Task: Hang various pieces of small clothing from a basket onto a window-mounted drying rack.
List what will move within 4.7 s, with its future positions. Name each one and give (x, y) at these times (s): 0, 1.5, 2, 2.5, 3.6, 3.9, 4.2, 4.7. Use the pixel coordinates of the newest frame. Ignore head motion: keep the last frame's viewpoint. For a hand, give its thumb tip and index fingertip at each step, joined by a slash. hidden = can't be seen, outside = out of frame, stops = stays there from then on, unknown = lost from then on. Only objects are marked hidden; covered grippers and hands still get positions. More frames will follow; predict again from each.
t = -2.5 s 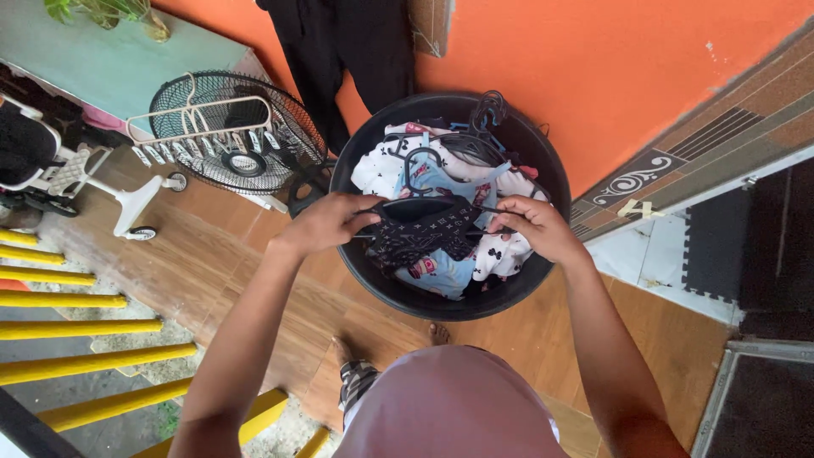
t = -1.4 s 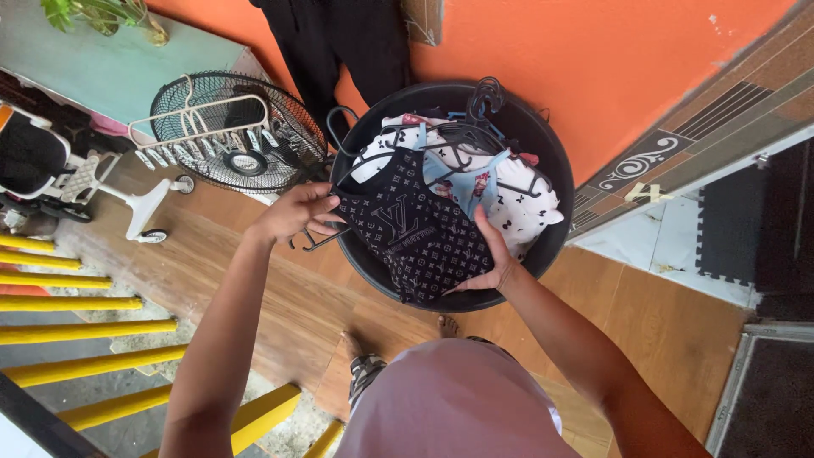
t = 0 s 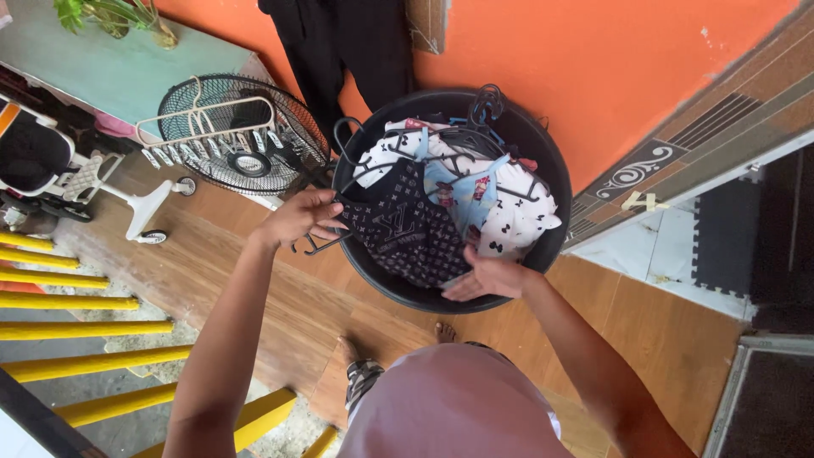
black patterned top on a hanger: (402, 229) (335, 181) outside hidden hidden hidden hidden hidden
left hand: (339, 204)/(345, 199) (241, 233)/(236, 146) outside unknown
right hand: (479, 233)/(455, 242) (412, 102)/(403, 102) outside unknown

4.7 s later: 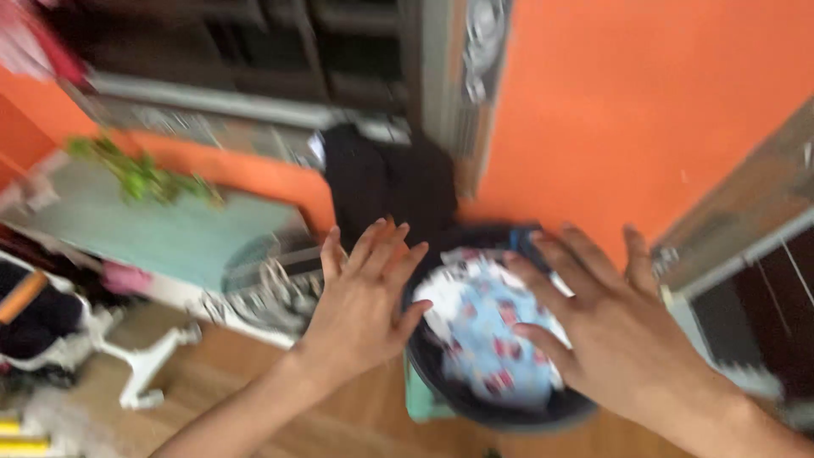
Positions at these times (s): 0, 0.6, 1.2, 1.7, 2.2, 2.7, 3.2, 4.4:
light blue printed camisole on a hanger: (493, 337) (493, 337) (510, 344) (514, 344) (529, 349) (589, 376) (528, 357) (527, 351)
left hand: (424, 307)/(421, 247) (510, 332)/(500, 306) (482, 311)/(473, 288) (485, 318)/(485, 292) (493, 328)/(483, 319) (560, 363)/(538, 327) (493, 279)/(478, 254) (483, 376)/(481, 365)
right hand: (523, 330)/(517, 258) (603, 331)/(604, 308) (593, 284)/(590, 278) (617, 298)/(618, 293) (647, 316)/(646, 314) (763, 336)/(754, 332) (619, 314)/(614, 312) (619, 300)/(614, 298)

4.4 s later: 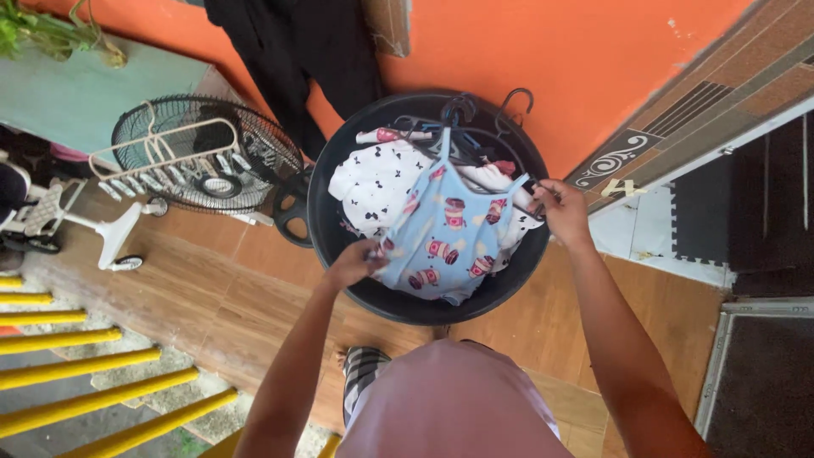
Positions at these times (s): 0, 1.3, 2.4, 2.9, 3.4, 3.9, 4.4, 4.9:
light blue printed camisole on a hanger: (445, 239) (434, 233) (402, 221) (419, 220) (416, 220) (415, 216) (416, 218) (406, 223)
left hand: (387, 264)/(389, 253) (353, 209)/(333, 180) (324, 172)/(334, 170) (323, 165)/(330, 166) (322, 169)/(331, 170) (325, 167)/(331, 170) (323, 166)/(330, 169) (314, 171)/(324, 170)
right hand: (536, 190)/(533, 187) (530, 184)/(525, 182) (442, 264)/(439, 243) (487, 239)/(479, 234) (490, 240)/(480, 233) (491, 241)/(480, 233) (491, 245)/(482, 234) (477, 238)/(477, 234)

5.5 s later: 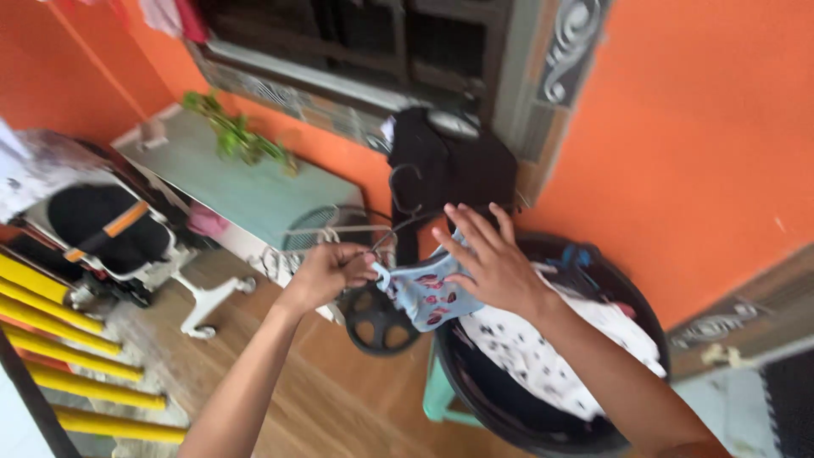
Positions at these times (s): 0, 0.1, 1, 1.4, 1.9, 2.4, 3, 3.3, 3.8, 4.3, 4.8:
light blue printed camisole on a hanger: (432, 290) (401, 283) (197, 32) outside outside outside stops
left hand: (370, 257)/(377, 258) (348, 251)/(355, 255) outside outside outside outside outside outside outside outside (99, 75)/outside
right hand: (448, 281)/(437, 229) (419, 265)/(400, 216) outside outside outside outside outside outside outside outside (162, 47)/outside

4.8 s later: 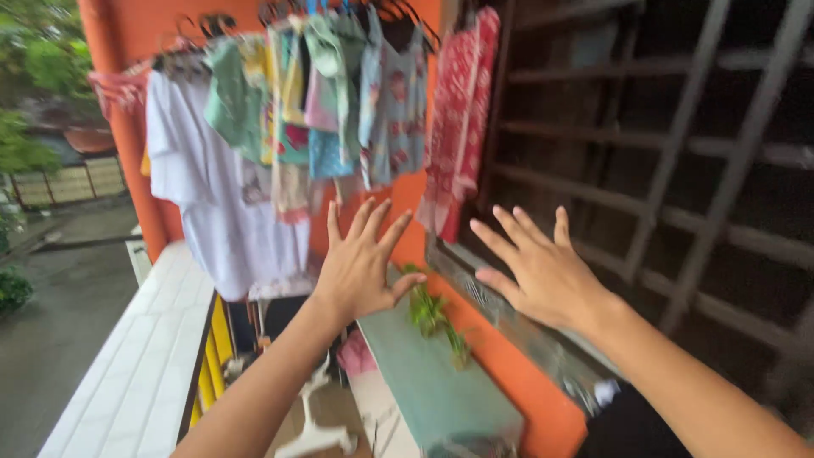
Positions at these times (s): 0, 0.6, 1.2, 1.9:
left hand: (425, 279)/(405, 208) outside outside outside
right hand: (481, 276)/(478, 221) outside outside outside

